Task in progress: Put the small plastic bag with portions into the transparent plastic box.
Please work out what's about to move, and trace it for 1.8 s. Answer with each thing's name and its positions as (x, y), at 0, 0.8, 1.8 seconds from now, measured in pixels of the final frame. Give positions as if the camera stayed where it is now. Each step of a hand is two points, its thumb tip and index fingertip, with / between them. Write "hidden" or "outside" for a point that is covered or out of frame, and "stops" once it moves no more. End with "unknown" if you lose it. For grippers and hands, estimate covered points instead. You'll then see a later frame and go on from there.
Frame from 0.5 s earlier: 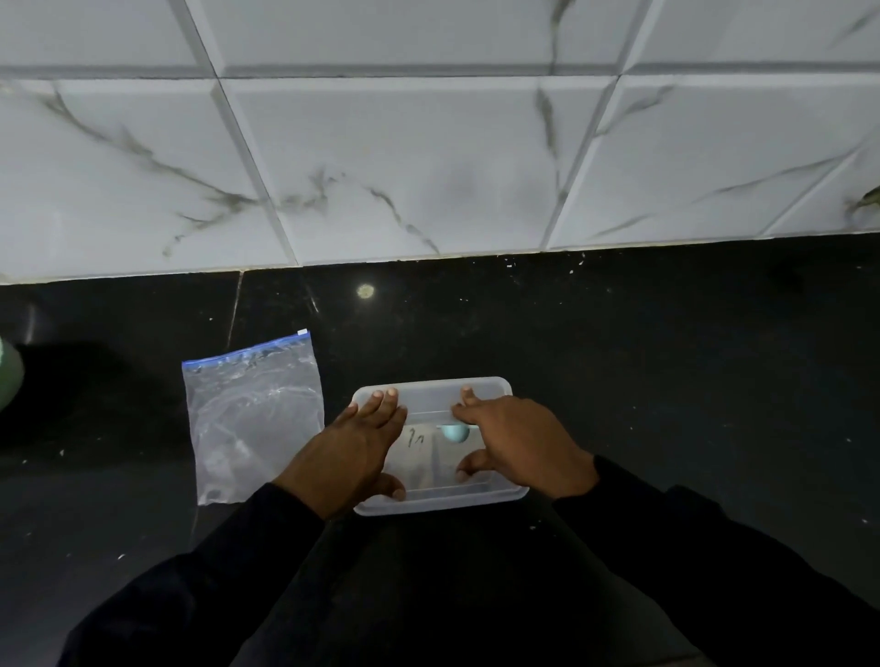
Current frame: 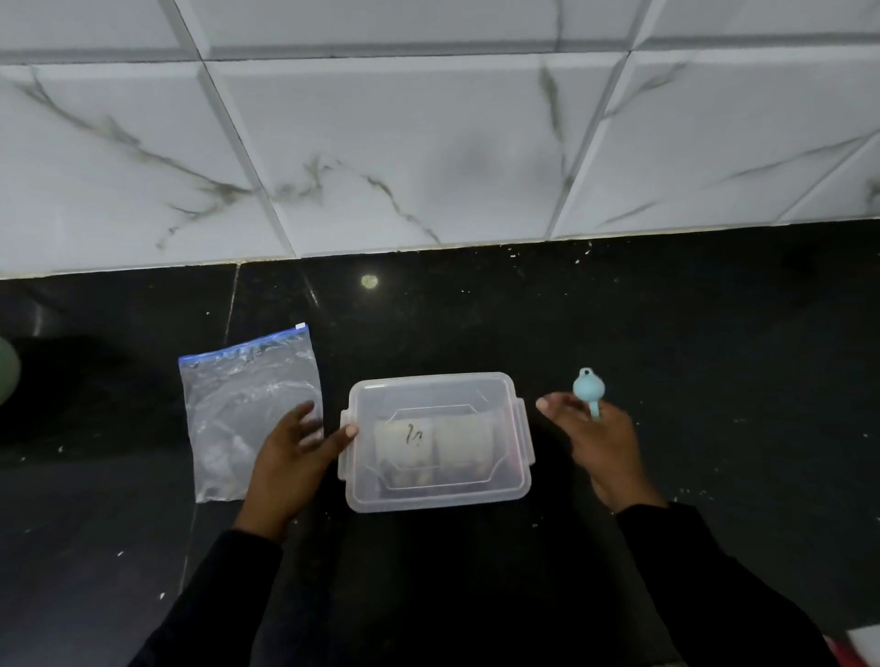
small light blue plastic scoop: (588, 388) (531, 389) (471, 408)
left hand: (355, 427)/(324, 401) (353, 422)/(332, 425) (352, 416)/(335, 420)
right hand: (537, 404)/(543, 401) (505, 423)/(528, 425) (457, 418)/(475, 389)

